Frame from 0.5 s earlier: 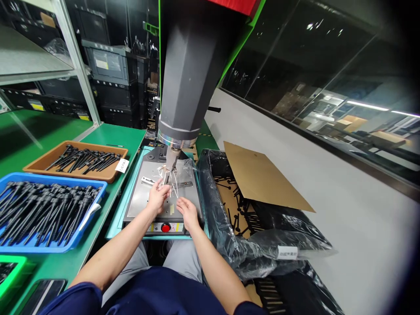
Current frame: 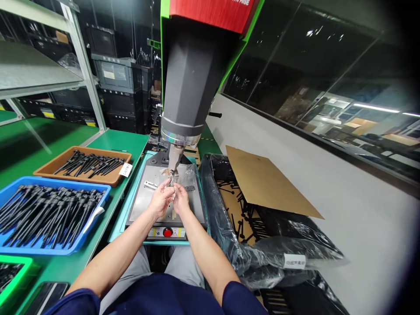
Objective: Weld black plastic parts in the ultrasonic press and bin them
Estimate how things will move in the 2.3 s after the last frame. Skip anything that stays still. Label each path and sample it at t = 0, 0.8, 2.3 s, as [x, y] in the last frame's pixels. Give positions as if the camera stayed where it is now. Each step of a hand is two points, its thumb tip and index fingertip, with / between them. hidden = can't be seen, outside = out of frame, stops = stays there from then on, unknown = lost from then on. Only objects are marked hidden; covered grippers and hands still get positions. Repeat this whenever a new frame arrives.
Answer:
clear plastic film: [180, 179] [171, 179] [180, 181]
left hand: [175, 189]/[170, 180] [170, 186]/[161, 176] [56, 212]/[54, 211]
right hand: [174, 186]/[174, 185] [174, 176]/[176, 175] [167, 216]/[167, 210]

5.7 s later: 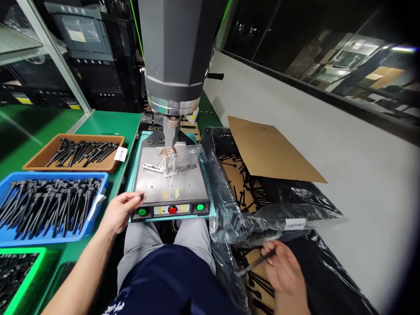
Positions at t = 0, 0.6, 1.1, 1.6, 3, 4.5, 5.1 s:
black plastic stem with head: [257, 262] [168, 202] [164, 201] [149, 203] [186, 214] [196, 143] [201, 160]
clear plastic film: [180, 160] [180, 160] [180, 160] [180, 160] [180, 160] [169, 156] [168, 162]
small black plastic cap: [142, 196] [152, 196] [150, 193] [141, 191] hidden hidden hidden
left hand: [140, 198]/[139, 194] [151, 198]/[149, 195] [148, 197]/[145, 194] [139, 193]/[140, 189] [179, 204]/[179, 197] [151, 155]/[145, 150] [161, 170]/[157, 164]
right hand: [273, 242]/[269, 242] [188, 203]/[191, 203] [179, 206]/[182, 207] [158, 217]/[159, 213] [184, 201]/[178, 204] [199, 135]/[195, 136] [205, 149]/[201, 152]

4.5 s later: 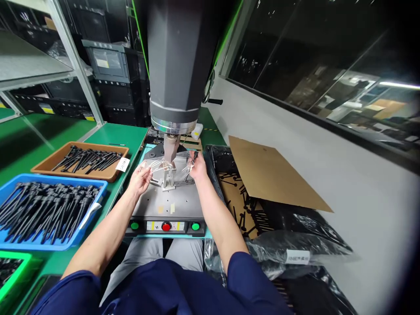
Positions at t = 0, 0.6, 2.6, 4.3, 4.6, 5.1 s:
black plastic stem with head: [194, 160] [200, 177] hidden [166, 177] stops
clear plastic film: [168, 170] [167, 175] [173, 179] [176, 178] [177, 180] [178, 181]
left hand: [150, 168]/[145, 162] [158, 184]/[155, 177] [173, 178]/[177, 179] [176, 192]/[180, 192] [178, 193]/[181, 193] [156, 218]/[156, 215]
right hand: [198, 153]/[194, 153] [204, 166]/[200, 168] unknown

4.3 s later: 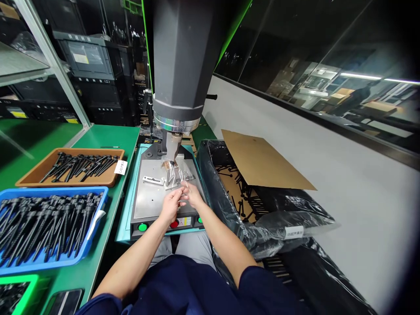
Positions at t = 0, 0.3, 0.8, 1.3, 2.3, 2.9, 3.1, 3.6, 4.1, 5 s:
black plastic stem with head: [168, 176] [168, 176] [168, 176] [168, 176] [168, 176] [168, 176] [168, 176] [171, 170] [179, 203] [170, 211]
clear plastic film: [178, 176] [180, 178] [181, 178] [181, 178] [181, 178] [182, 177] [183, 175] [187, 174] [179, 176] [176, 179]
left hand: [182, 189]/[185, 188] [183, 190]/[186, 189] [165, 217]/[163, 214] [140, 227]/[131, 217] [160, 199]/[156, 192] [185, 187]/[181, 186] [187, 188]/[182, 184] [185, 185]/[177, 173] [186, 189]/[175, 175] [173, 220]/[173, 219]
right hand: [179, 187]/[179, 185] [188, 200]/[187, 199] [206, 209]/[207, 203] [205, 220]/[209, 208] [205, 219]/[209, 209] [167, 211]/[165, 210] [172, 192]/[171, 186] [170, 166]/[170, 162] [179, 188]/[182, 188] [171, 213]/[178, 203]

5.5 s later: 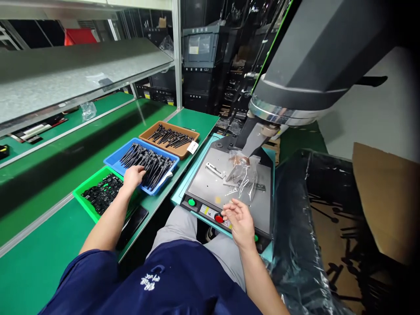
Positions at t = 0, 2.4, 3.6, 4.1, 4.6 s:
black plastic stem with head: hidden hidden [224, 215] [225, 216] [238, 209]
small black plastic cap: hidden [167, 179] [223, 209] [226, 210] [254, 203]
left hand: [145, 171]/[145, 168] [169, 182]/[165, 174] [219, 207]/[224, 206] [224, 207]/[230, 206] [220, 181]/[220, 181]
right hand: [227, 209]/[232, 201] outside [224, 215]/[219, 227] [227, 214]/[223, 223] [249, 197]/[243, 196]

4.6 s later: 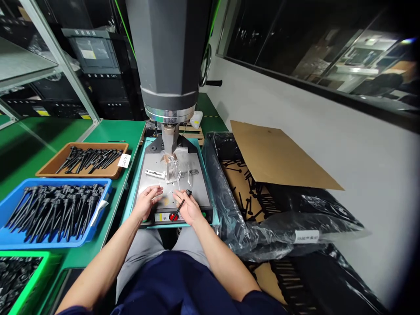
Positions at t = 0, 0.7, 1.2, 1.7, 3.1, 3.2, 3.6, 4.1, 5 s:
black plastic stem with head: [182, 204] [202, 186] [205, 179] [175, 197] [169, 168] stops
clear plastic film: [179, 169] [172, 164] [174, 164] [170, 164] [154, 161] [154, 161] [155, 164] [159, 165] [162, 166]
left hand: [157, 188]/[159, 187] [147, 160]/[148, 157] [150, 162]/[149, 159] [150, 164]/[150, 161] [147, 161]/[148, 159] [148, 162]/[148, 160] [148, 166]/[148, 163] [151, 170]/[150, 166] [148, 175]/[148, 172]
right hand: [183, 191]/[181, 191] [200, 171]/[198, 170] [207, 161]/[208, 165] [167, 184]/[167, 185] [169, 158]/[169, 155] [170, 159]/[172, 155] [179, 157]/[178, 159] [181, 160]/[180, 163] [181, 162]/[181, 166]

